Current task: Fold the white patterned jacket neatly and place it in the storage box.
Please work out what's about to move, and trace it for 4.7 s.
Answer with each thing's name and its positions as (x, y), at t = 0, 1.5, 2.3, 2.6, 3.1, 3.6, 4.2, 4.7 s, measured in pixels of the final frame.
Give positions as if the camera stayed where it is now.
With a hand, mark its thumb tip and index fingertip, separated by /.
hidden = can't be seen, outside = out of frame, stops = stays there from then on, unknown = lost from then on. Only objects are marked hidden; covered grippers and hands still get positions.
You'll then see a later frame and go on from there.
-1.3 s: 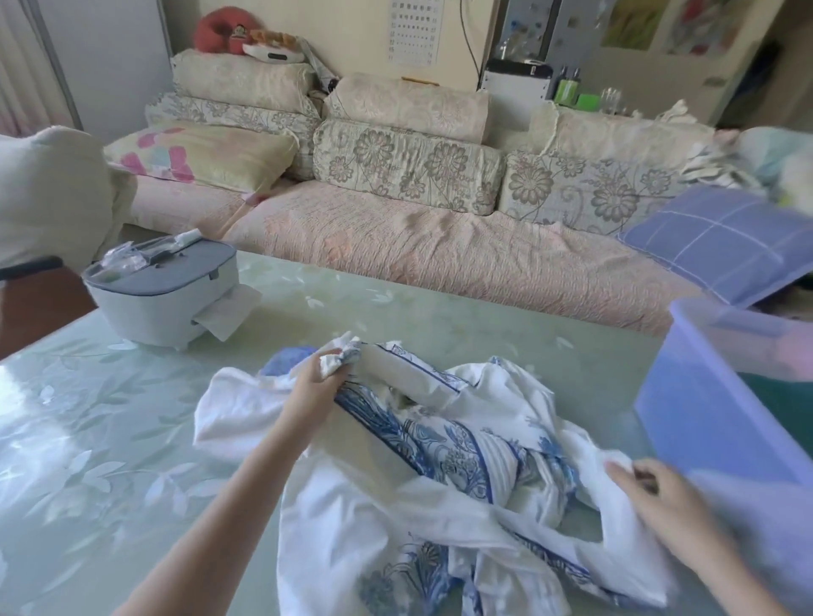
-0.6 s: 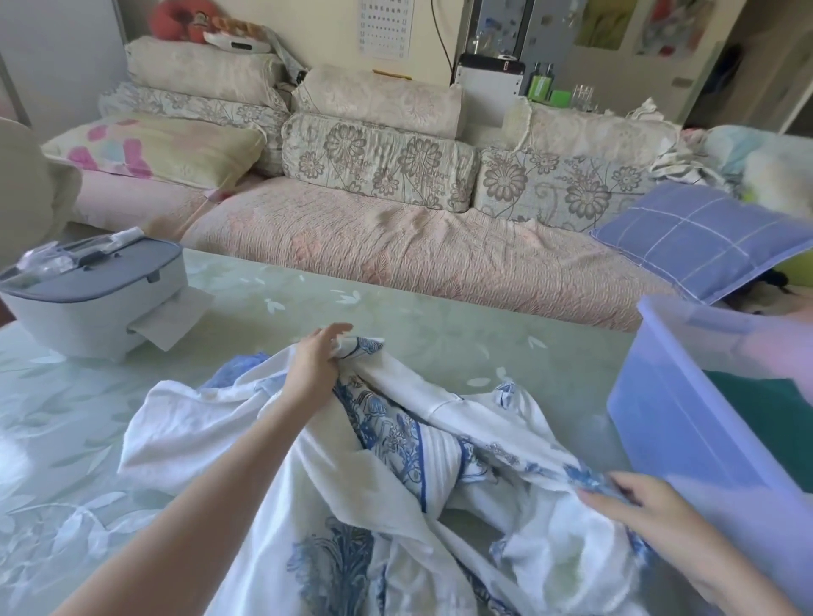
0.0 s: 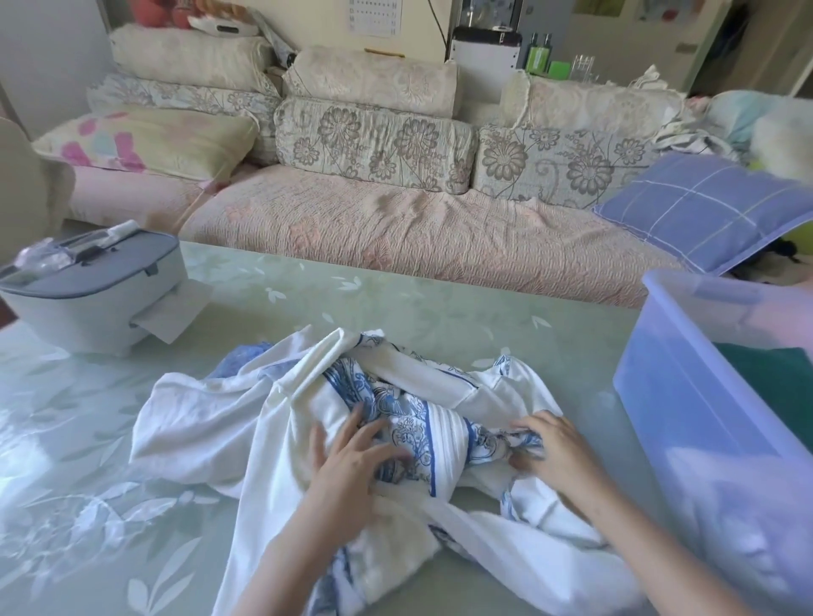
white jacket with blue floral pattern: (426, 464) (424, 457) (414, 473) (443, 511) (436, 518) (442, 542) (439, 547) (433, 583)
left hand: (367, 468)/(416, 435) (409, 530)/(386, 451) (321, 457)/(321, 463) (385, 546)/(383, 540) outside outside/(354, 589) outside outside/(348, 595)
right hand: (505, 457)/(509, 422) (519, 527)/(525, 473) (533, 520)/(522, 522) (567, 542)/(552, 514) outside outside (564, 602)/outside outside/(608, 603)

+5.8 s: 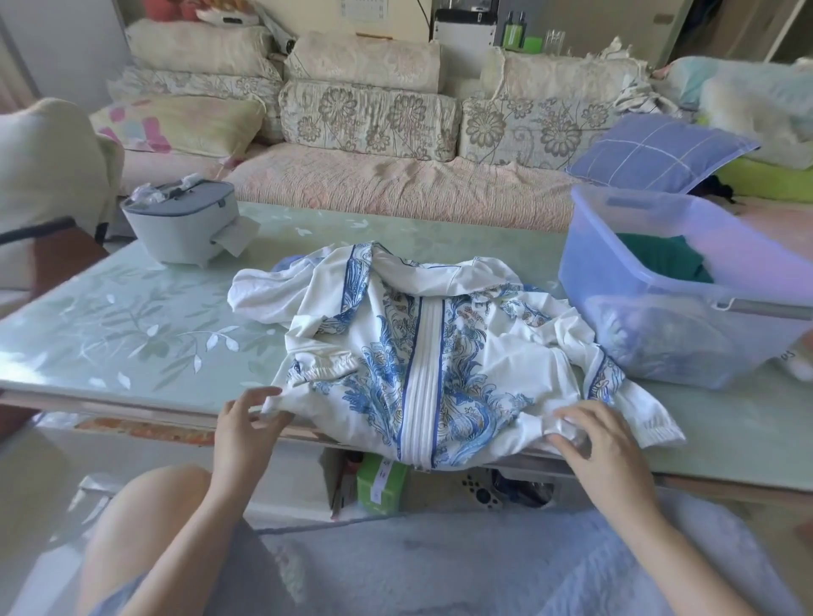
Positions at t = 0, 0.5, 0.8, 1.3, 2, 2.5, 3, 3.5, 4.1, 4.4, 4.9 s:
white jacket with blue floral pattern: (423, 368) (426, 370) (437, 365) (439, 385) (442, 397) (439, 387) (437, 373) (433, 361) (417, 351) (414, 337) (409, 345)
left hand: (293, 410)/(285, 392) (278, 398)/(274, 398) (245, 391)/(234, 386) (242, 442)/(273, 416) (305, 463)/(289, 473) (374, 400)/(357, 370) (302, 343)/(283, 326) (279, 336)/(290, 332) (268, 296)/(271, 290) (217, 257)/(222, 243) (293, 289)/(273, 289)
right hand: (547, 442)/(558, 421) (566, 418)/(568, 409) (612, 397)/(613, 386) (621, 462)/(583, 449) (604, 472)/(570, 456) (479, 418)/(477, 387) (471, 388)/(477, 355) (388, 330)/(386, 307) (345, 256)/(346, 259) (321, 216)/(312, 222) (349, 244)/(351, 235)

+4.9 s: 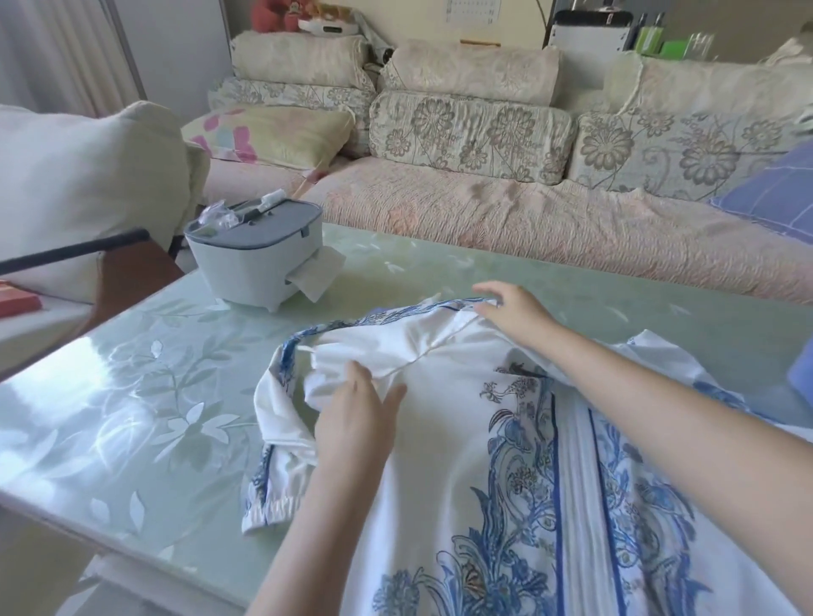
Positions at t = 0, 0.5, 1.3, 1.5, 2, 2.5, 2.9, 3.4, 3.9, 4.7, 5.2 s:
white jacket with blue floral pattern: (572, 495) (573, 488) (554, 469) (552, 457) (549, 459) (584, 453) (581, 457) (577, 469) (593, 503) (603, 516) (544, 488)
left hand: (395, 376)/(364, 370) (393, 365)/(400, 335) (556, 329)/(544, 313) (541, 286)/(525, 246) (499, 304)/(484, 300) (497, 292)/(498, 269) (585, 380)/(567, 340) (572, 376)/(561, 343) (717, 535)/(686, 466) (562, 423)/(520, 369) (706, 468)/(665, 404)
right hand: (471, 305)/(472, 289) (504, 293)/(505, 284) (653, 331)/(657, 336) (640, 268)/(650, 227) (655, 374)/(677, 383) (670, 348)/(686, 343) (654, 390)/(652, 356) (673, 394)/(671, 369) (790, 460)/(794, 426) (746, 494)/(733, 440) (744, 349)/(748, 369)

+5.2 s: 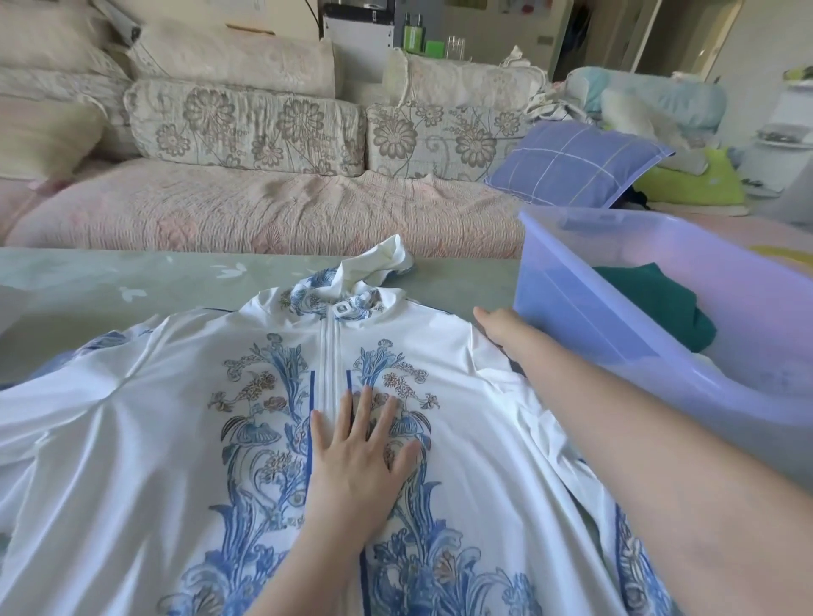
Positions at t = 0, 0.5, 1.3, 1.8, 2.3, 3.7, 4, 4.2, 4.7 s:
white jacket with blue floral pattern: (333, 495) (335, 491) (341, 485) (343, 463) (365, 450) (318, 467) (327, 485) stops
left hand: (415, 441)/(394, 384) (416, 438)/(395, 382) (318, 379)/(294, 338) (290, 366)/(273, 330) (284, 371)/(279, 356) (291, 445)/(296, 426) (300, 422)/(256, 395) (285, 440)/(263, 457) (268, 405)/(292, 398)
right hand: (474, 310)/(486, 324) (484, 299)/(490, 302) (418, 357)/(424, 327) (415, 341)/(424, 323) (356, 234)/(399, 231) (355, 466)/(356, 426) (344, 441)/(365, 442) (320, 437)/(362, 455) (376, 498)/(343, 468)

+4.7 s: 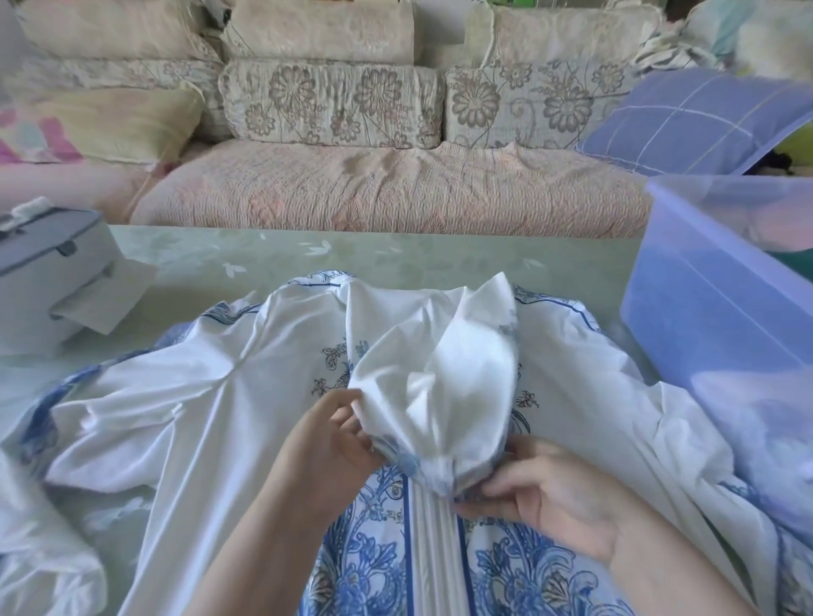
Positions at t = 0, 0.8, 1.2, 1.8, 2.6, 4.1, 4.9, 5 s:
left hand: (370, 390)/(391, 384) (387, 412)/(400, 372) (404, 436)/(400, 392) (425, 423)/(395, 399) (354, 383)/(344, 392) (362, 420)/(363, 417) (340, 347)/(336, 329) (350, 317)/(340, 299)
right hand: (480, 499)/(445, 462) (428, 449)/(467, 462) (480, 431)/(520, 477) (458, 447)/(480, 495) (518, 435)/(546, 488) (481, 455)/(493, 466) (520, 361)/(534, 346) (508, 334)/(530, 316)

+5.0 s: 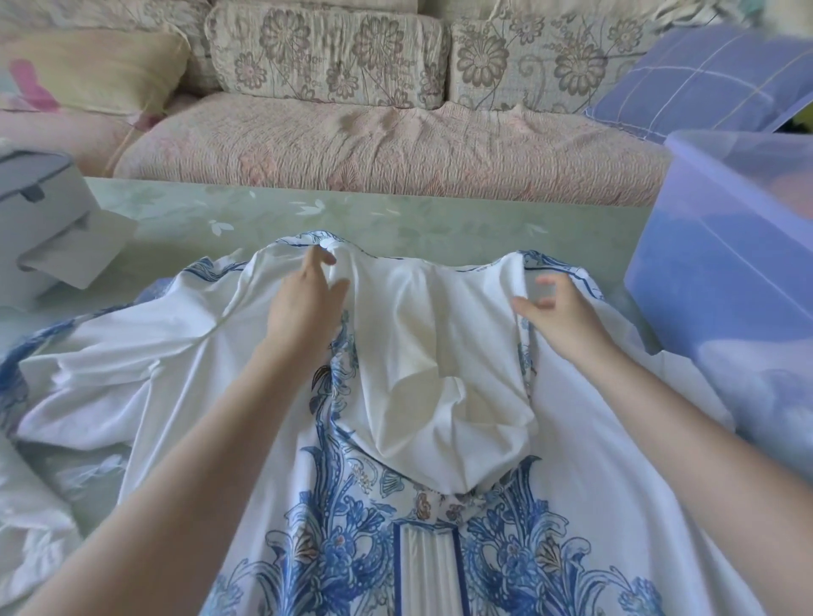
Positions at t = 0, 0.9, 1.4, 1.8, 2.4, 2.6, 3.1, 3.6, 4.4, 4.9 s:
white jacket with blue floral pattern: (422, 457) (423, 448) (434, 521) (434, 521) (434, 541) (421, 513) (415, 490) (416, 446) (417, 460) (421, 465)
left hand: (341, 277)/(331, 258) (396, 347)/(413, 303) (430, 430)/(436, 373) (707, 610)/(705, 547) (620, 502)/(649, 536) (482, 497)/(461, 435) (429, 420)/(435, 421) (303, 269)/(304, 265) (394, 378)/(377, 356) (285, 351)/(341, 323)
right hand: (507, 300)/(531, 282) (453, 344)/(465, 307) (541, 481)/(517, 425) outside (697, 509)/(696, 517) (647, 567)/(624, 612) (623, 442)/(611, 400) (562, 245)/(567, 268) (573, 383)/(559, 353) (598, 406)/(597, 408)

